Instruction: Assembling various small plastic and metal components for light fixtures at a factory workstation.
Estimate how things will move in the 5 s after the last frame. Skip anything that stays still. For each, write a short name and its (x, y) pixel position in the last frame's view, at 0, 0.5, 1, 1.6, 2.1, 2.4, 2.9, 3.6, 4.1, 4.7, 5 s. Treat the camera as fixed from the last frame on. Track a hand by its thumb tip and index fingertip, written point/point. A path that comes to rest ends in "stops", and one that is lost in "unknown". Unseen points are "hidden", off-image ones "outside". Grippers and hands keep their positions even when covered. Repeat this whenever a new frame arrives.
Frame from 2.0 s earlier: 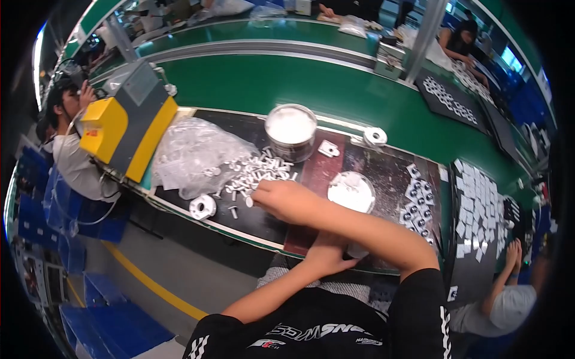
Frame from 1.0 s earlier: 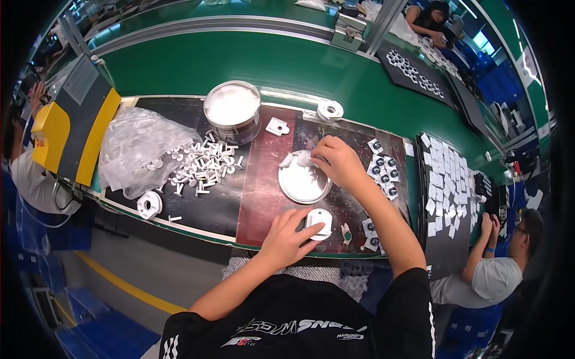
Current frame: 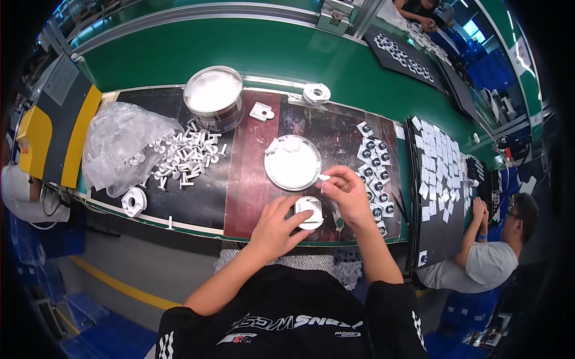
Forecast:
round white plastic housing: (309, 212) (308, 222) (308, 223) (308, 224) (309, 224) (308, 225) (308, 224) (308, 224) (310, 227) (257, 205) (154, 63)
white plastic pin: (324, 178) (316, 191) (314, 197) (317, 194) (317, 193) (317, 197) (319, 193) (317, 192) (316, 209) (250, 180) (153, 56)
right hand: (322, 187)/(323, 173) (315, 197)/(319, 187) (314, 201)/(317, 190) (314, 201)/(317, 190) (314, 200)/(318, 190) (316, 205)/(320, 195) (316, 200)/(321, 191) (315, 198)/(318, 190) (322, 209)/(317, 202) (322, 217)/(317, 211) (315, 223)/(309, 220)

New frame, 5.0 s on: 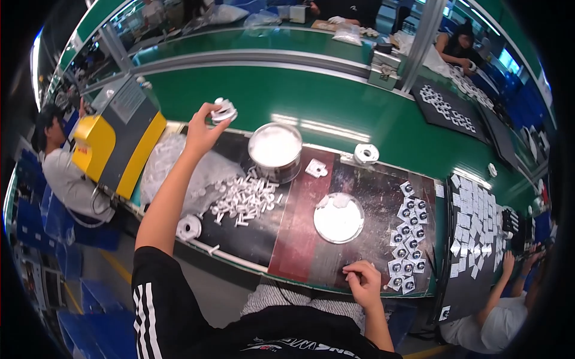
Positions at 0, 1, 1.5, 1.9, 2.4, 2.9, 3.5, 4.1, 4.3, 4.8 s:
round white plastic housing: (224, 113) (246, 123) (265, 132) stops
round white plastic housing: (366, 153) (366, 153) (365, 155) (365, 242) (350, 268) (350, 269) (353, 268) (358, 266) (358, 266) (352, 269)
square LED plate with lens: (445, 313) (445, 313) (445, 313) hidden hidden hidden (424, 270) (370, 294) (361, 283) (353, 268)
left hand: (228, 122)/(219, 110) (255, 90)/(256, 76) (360, 172)/(362, 145) (363, 254)/(375, 232) (352, 283)/(352, 246) (349, 281)/(354, 247) (346, 284)/(353, 255) (358, 297)/(363, 291) (356, 295)/(349, 289) (349, 282)/(352, 252)
right hand: (350, 273)/(345, 269) (339, 277)/(333, 272) (348, 289)/(345, 285) (445, 283)/(449, 279) (448, 274)/(453, 273) (443, 278)/(452, 272) (421, 275)/(427, 267) (380, 298)/(381, 284) (371, 290)/(377, 277) (360, 272)/(363, 262)

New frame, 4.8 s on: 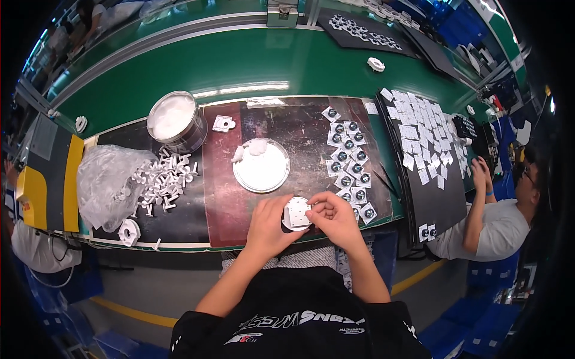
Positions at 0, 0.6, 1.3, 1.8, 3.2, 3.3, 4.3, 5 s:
square LED plate with lens: (299, 213) (315, 205) (296, 220) (300, 217) (293, 217) (293, 217) (302, 213) (301, 213)
white plastic pin: hidden hidden hidden hidden hidden hidden (196, 164) (270, 145)
right hand: (308, 215)/(308, 204) (322, 202)/(322, 191) (304, 218)/(304, 205) (309, 216)/(310, 205) (298, 224)/(294, 213) (298, 225)/(294, 213) (206, 164)/(205, 160) (276, 146)/(275, 141)

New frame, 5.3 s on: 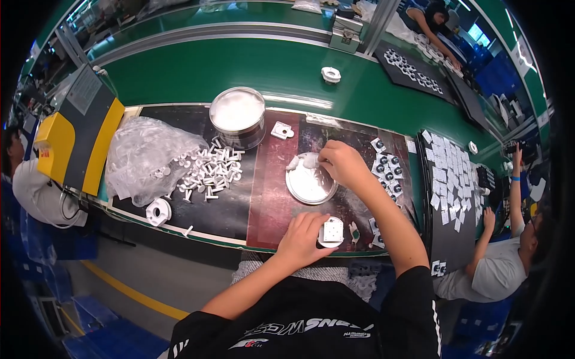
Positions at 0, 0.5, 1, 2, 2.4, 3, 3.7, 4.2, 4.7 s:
white plastic pin: (319, 162) (335, 190) (339, 205) (331, 208) (332, 215) (332, 210) stops
left hand: (332, 246)/(327, 215) (330, 247)/(327, 216) (332, 258)/(325, 221) stops
right hand: (324, 165)/(323, 161) (338, 199)/(333, 181) (336, 213)/(339, 200) (329, 215)/(331, 204) (331, 222)/(334, 212) (331, 217)/(334, 208) stops

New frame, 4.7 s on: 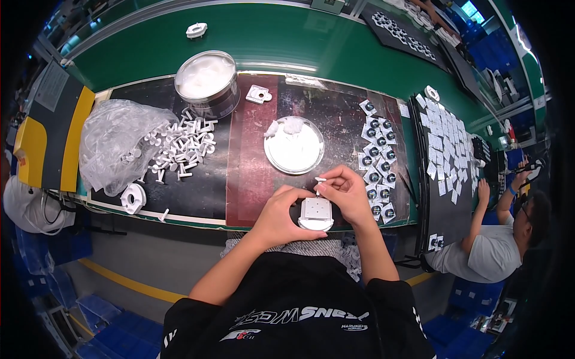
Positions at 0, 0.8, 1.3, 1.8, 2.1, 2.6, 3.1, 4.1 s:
round white plastic housing: (316, 215) (316, 215) (90, 67) (166, 42) (158, 44) stops
square LED plate with lens: (317, 209) (318, 211) (145, 88) (178, 59) (168, 60) hidden hidden hidden
white plastic pin: (320, 180) (319, 196) (138, 74) (177, 52) (167, 53) hidden hidden hidden
round white plastic housing: (196, 31) (196, 31) (196, 31) (196, 31) (148, 11) (151, 12) (352, 170) (341, 205)
left hand: (321, 236)/(312, 198) (320, 237)/(311, 198) (161, 103)/(136, 73) (184, 69)/(173, 52) (158, 41)/(144, 31) (140, 33)/(136, 26) (217, 170)/(244, 150) (324, 218)/(324, 205)
right hand: (319, 187)/(321, 178) (330, 196)/(320, 188) (327, 210)/(323, 207) (326, 215)/(321, 213) (330, 214)/(325, 210) (315, 222)/(312, 217) (321, 216)/(319, 210) (380, 220)/(392, 204)

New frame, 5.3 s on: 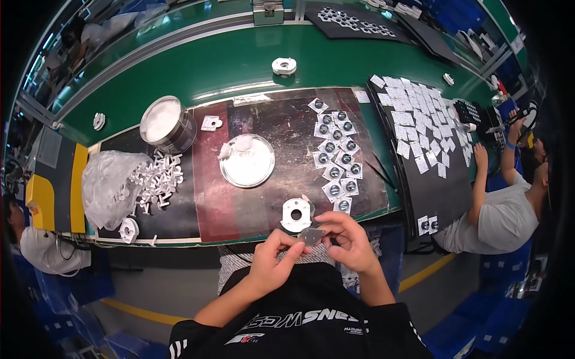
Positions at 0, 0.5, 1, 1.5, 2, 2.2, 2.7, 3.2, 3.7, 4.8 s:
round white plastic housing: (296, 215) (296, 214) (295, 214) (295, 214) (294, 214) (294, 215) (293, 213) (293, 209) (292, 211) (287, 204)
square LED plate with lens: (311, 237) (300, 211) (299, 213) (298, 213) (296, 214) (294, 215) (293, 212) (296, 208) (295, 210) (285, 203)
round white plastic housing: (284, 66) (284, 66) (284, 66) (284, 66) (284, 66) (284, 66) (284, 66) (284, 66) (195, 83) (266, 107)
left hand: (301, 246)/(299, 246) (301, 235)/(288, 193) (301, 231)/(290, 198) (301, 231)/(290, 198) (301, 230)/(290, 197) (301, 229)/(289, 197) (299, 228)/(291, 197) (300, 230)/(304, 210) (302, 231)/(306, 210) (283, 223)/(286, 206)
right hand: (320, 252)/(318, 216) (308, 212)/(323, 204) (305, 214)/(318, 206) (304, 213)/(315, 207) (303, 216)/(301, 207) (304, 218)/(298, 210) (303, 218)/(298, 209) (280, 153)/(276, 142) (192, 93)/(197, 71) (434, 206)/(438, 198)

